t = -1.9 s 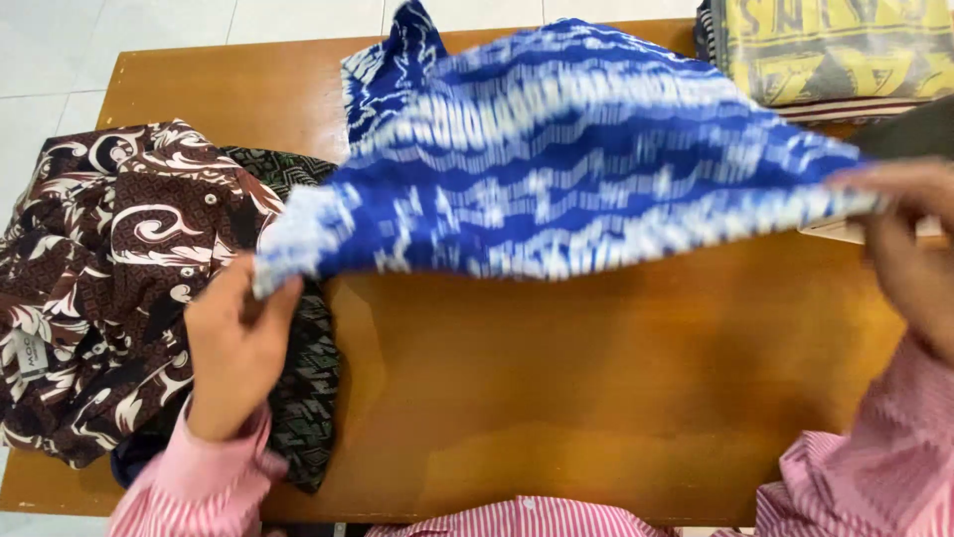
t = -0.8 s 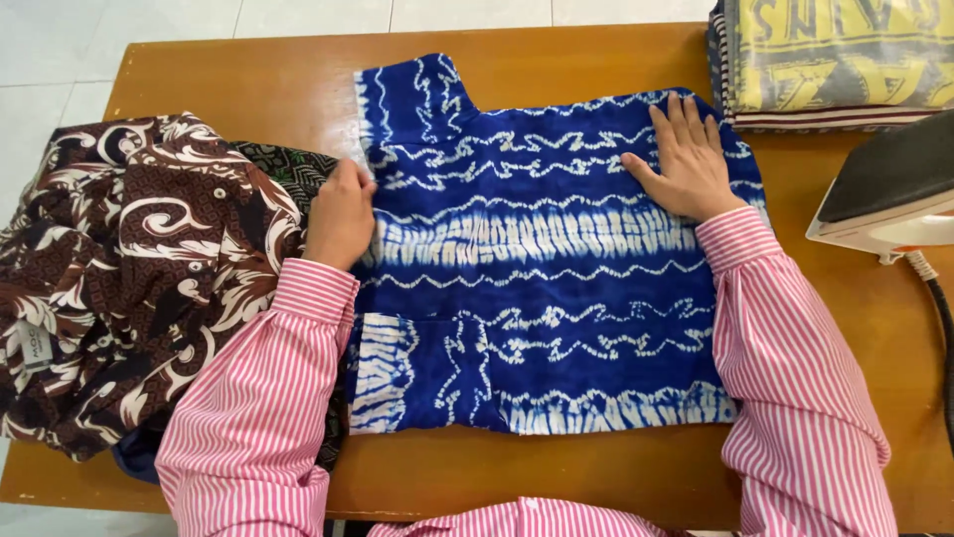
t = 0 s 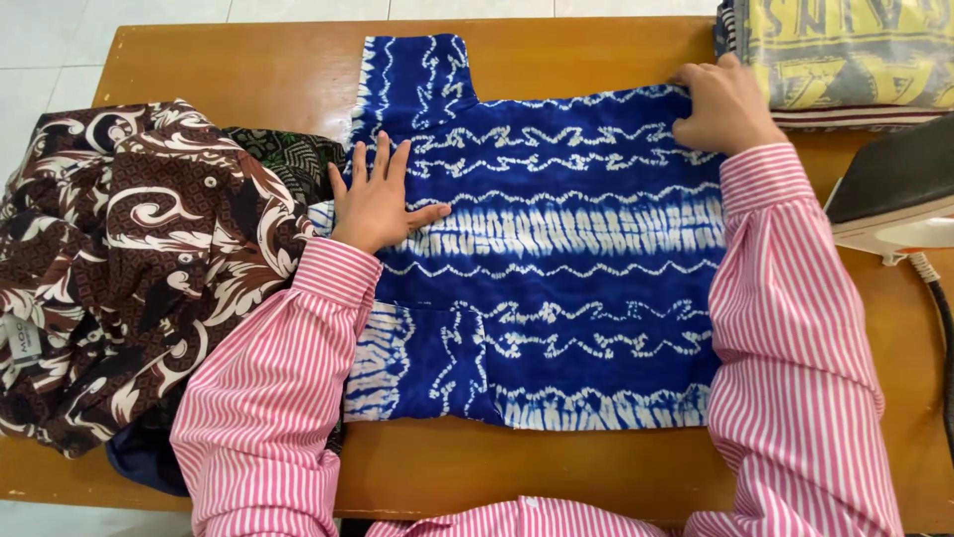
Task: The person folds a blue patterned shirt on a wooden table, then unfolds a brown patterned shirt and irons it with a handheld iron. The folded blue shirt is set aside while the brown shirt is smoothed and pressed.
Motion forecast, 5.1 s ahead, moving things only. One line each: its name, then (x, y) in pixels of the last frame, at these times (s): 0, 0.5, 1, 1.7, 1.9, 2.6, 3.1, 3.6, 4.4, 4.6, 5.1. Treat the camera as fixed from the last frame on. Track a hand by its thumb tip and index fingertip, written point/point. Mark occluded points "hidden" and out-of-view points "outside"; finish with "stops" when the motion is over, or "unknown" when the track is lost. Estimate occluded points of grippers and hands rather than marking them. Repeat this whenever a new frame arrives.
blue and white patterned shirt: (544, 249) (546, 241) (548, 242) (552, 243) (551, 220) (546, 207) (570, 253) (578, 272) (569, 267) (570, 265) (562, 254)
left hand: (452, 207)/(404, 139) (450, 199)/(400, 135) (436, 395)/(444, 296) (372, 403)/(382, 368) (368, 328)/(363, 296) (448, 317)/(444, 254) (473, 451)/(495, 352) (406, 288)/(361, 275) (388, 258)/(363, 224) (397, 249)/(361, 197) (392, 164)/(362, 136)
right hand: (685, 121)/(672, 81) (741, 68)/(746, 41) (697, 386)/(702, 342) (818, 354)/(817, 344) (811, 276)/(812, 264) (731, 267)/(752, 243) (696, 397)/(704, 315) (512, 276)/(505, 240) (462, 252)/(456, 225) (459, 247)/(449, 202) (656, 151)/(633, 119)

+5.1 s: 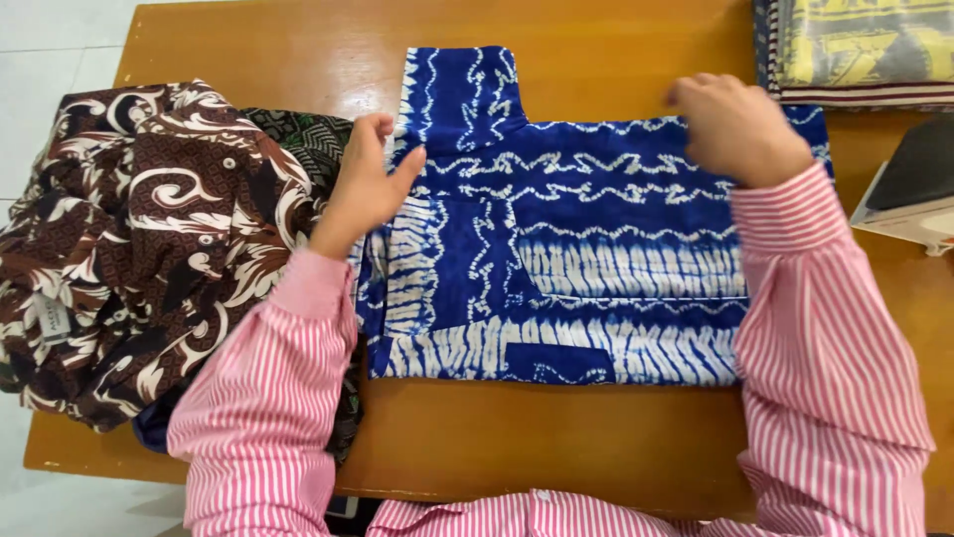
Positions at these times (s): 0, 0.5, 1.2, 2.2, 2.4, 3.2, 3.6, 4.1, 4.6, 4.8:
blue and white patterned shirt: (589, 246) (599, 244) (602, 287) (613, 293) (614, 292) (609, 292) (609, 291) (610, 297) (613, 298) (616, 284)
left hand: (419, 151)/(389, 122) (448, 87)/(433, 78) (403, 268)/(424, 248) (413, 294)/(437, 275) (419, 313)/(443, 274) (411, 355)/(382, 334) (414, 371)/(386, 306) (406, 387)/(381, 326) (498, 430)/(467, 323) (505, 377)/(470, 279)
right hand: (693, 140)/(670, 106) (756, 125)/(750, 113) (792, 246)/(784, 236) (812, 269)/(804, 254) (822, 288)/(820, 266) (817, 332)/(843, 332) (838, 331)/(847, 320) (820, 347)/(845, 325) (761, 351)/(770, 307) (766, 354)/(780, 320)

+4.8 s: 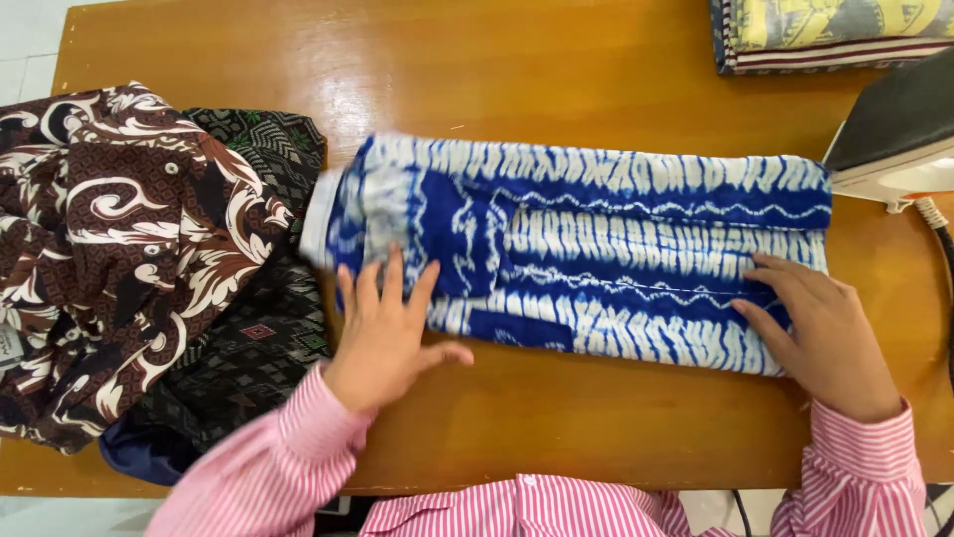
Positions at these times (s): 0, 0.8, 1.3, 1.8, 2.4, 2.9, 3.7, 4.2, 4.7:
blue and white patterned shirt: (578, 251) (554, 216) (550, 219) (547, 230) (533, 224) (524, 175) (534, 180) (534, 170) (530, 166)
left hand: (474, 354)/(432, 259) (464, 219)/(491, 224) (516, 387)/(513, 386) (503, 395)/(509, 397) (452, 324)/(463, 322) (474, 267)/(459, 237) (466, 195)/(471, 185) (467, 200)/(463, 178) (449, 187)/(449, 173)
right hand: (733, 308)/(746, 273) (730, 360)/(701, 337) (713, 341)/(684, 327) (692, 367)/(668, 366) (686, 280)/(675, 283) (628, 221)/(622, 195) (616, 184)/(625, 168) (630, 170)/(627, 169) (630, 155)/(625, 159)

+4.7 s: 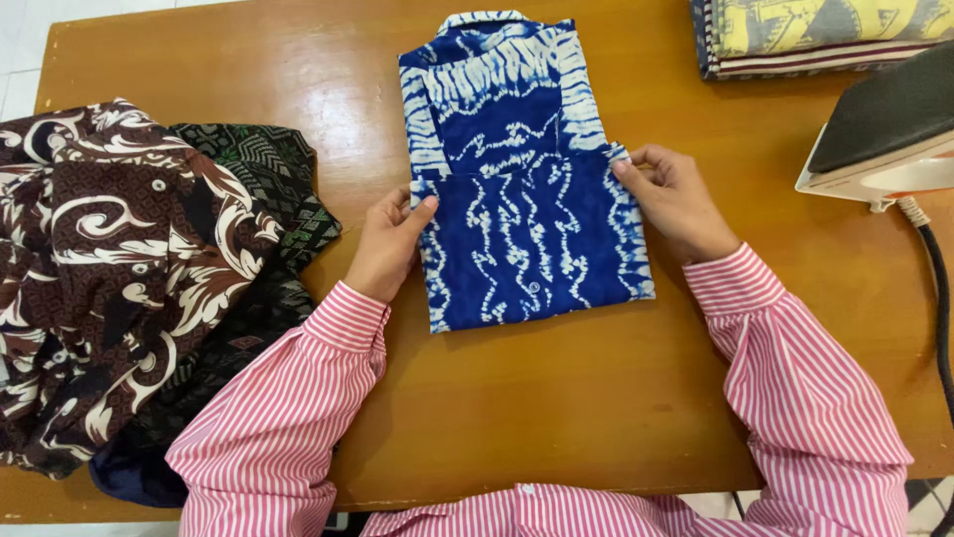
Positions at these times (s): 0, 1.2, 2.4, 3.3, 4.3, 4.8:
blue and white patterned shirt: (519, 176) (517, 173) (517, 178) (533, 233) (546, 236) (548, 236)
left hand: (439, 198)/(438, 184) (497, 340)/(505, 293) (464, 331)/(461, 332) (449, 373)/(445, 371) (451, 166)/(442, 164) (467, 227)/(428, 199)
right hand: (617, 164)/(613, 168) (602, 278)/(604, 236) (632, 299)/(629, 293) (684, 360)/(676, 350) (640, 154)/(648, 133) (656, 197)/(681, 175)

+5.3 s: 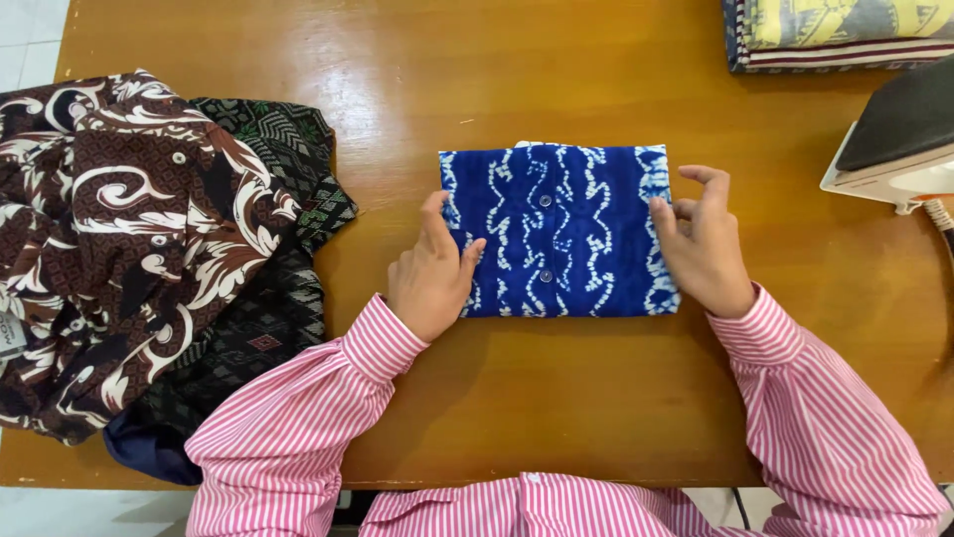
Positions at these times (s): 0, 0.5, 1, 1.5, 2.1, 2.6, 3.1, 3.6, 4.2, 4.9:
left hand: (475, 237)/(447, 195) (500, 247)/(448, 186) (546, 302)/(529, 217) (547, 304)/(530, 219) (552, 225)/(543, 157) (475, 173)/(466, 155) (469, 150)/(461, 143) (462, 147)/(446, 132) (478, 192)/(451, 142) (545, 224)/(537, 161)
right hand: (661, 204)/(685, 173) (651, 210)/(685, 165) (680, 254)/(683, 225) (681, 315)/(691, 251) (541, 229)/(570, 150) (632, 156)/(641, 142) (658, 131)/(657, 129) (637, 150)/(655, 131) (640, 164)/(652, 140) (581, 218)/(609, 154)

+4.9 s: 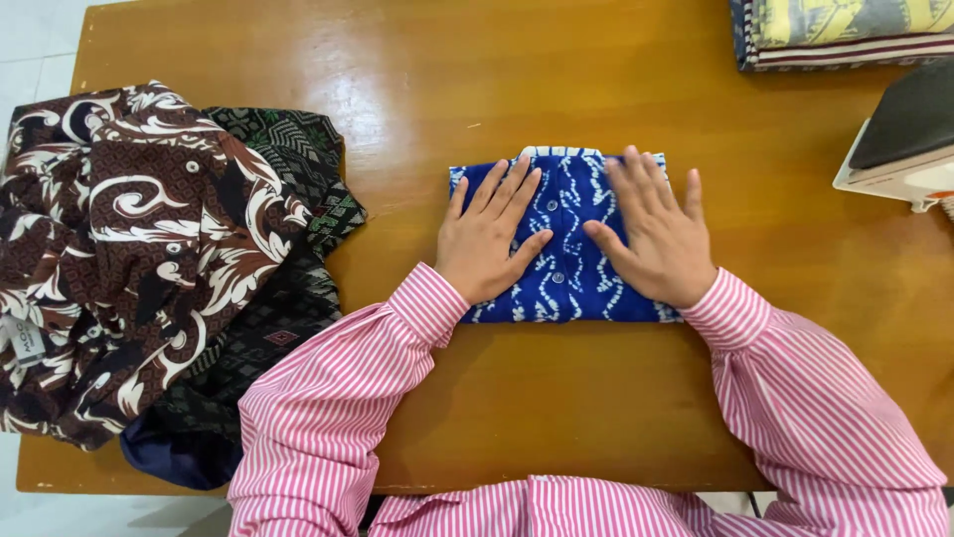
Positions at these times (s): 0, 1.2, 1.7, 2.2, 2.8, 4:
blue and white patterned shirt: (563, 237) (567, 238) (568, 244) (562, 256) stops
left hand: (547, 232)/(538, 169) (472, 176)/(465, 162) (491, 206)/(451, 157) (502, 349)/(438, 214) (565, 361)/(545, 248) (565, 386)/(582, 300)
right hand: (582, 225)/(609, 162) (672, 248)/(694, 212) (658, 302)/(689, 228) (670, 307)/(677, 237) (560, 282)/(566, 227) (512, 272)/(494, 212)

